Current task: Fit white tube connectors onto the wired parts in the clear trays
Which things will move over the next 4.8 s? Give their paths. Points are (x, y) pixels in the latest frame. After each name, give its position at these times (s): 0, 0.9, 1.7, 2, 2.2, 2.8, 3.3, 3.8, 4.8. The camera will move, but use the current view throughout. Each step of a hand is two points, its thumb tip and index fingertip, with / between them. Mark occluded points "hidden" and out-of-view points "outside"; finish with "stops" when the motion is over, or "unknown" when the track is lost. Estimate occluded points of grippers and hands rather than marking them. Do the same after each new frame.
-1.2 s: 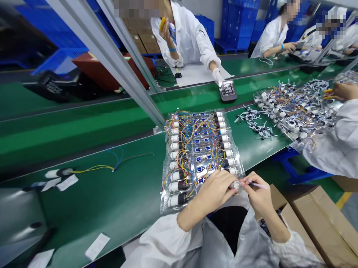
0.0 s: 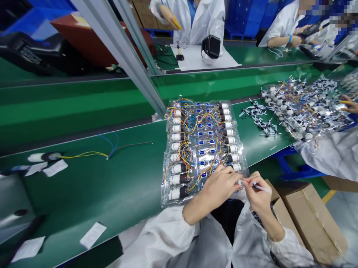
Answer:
white tube connector with black joint: hidden hidden (266, 131) (258, 150) (248, 169) (250, 171) stops
left hand: (242, 188)/(242, 181) (243, 189)/(241, 183) (241, 177)/(239, 173) (241, 177)/(240, 168) (240, 178)/(241, 167) (241, 177)/(241, 168) (242, 177)/(239, 169) (242, 177)/(239, 170) (239, 166)/(237, 163)
right hand: (245, 182)/(249, 187) (243, 182)/(245, 184) (266, 136)/(264, 136) (258, 151)/(254, 151) (246, 169)/(244, 169) (243, 170)/(245, 171) (243, 170)/(243, 172) (243, 171)/(245, 172) (267, 136)/(266, 135)

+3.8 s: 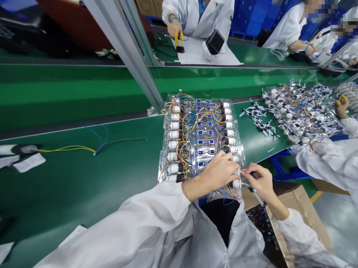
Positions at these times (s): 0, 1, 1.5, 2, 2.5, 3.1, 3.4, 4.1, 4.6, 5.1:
white tube connector with black joint: hidden (266, 133) (265, 130) (249, 154) (248, 158) (243, 161) stops
left hand: (241, 178)/(238, 171) (239, 167)/(237, 164) (238, 168)/(238, 161) (237, 167)/(238, 159) (237, 166)/(238, 159) (237, 165)/(235, 158) stops
right hand: (243, 172)/(245, 174) (267, 137)/(266, 137) (264, 129)/(264, 130) (248, 158)/(245, 155) (247, 161)/(243, 160) (240, 161)/(243, 164) (239, 160)/(243, 166) (239, 162)/(243, 167) (241, 162)/(242, 163) (239, 162)/(242, 168)

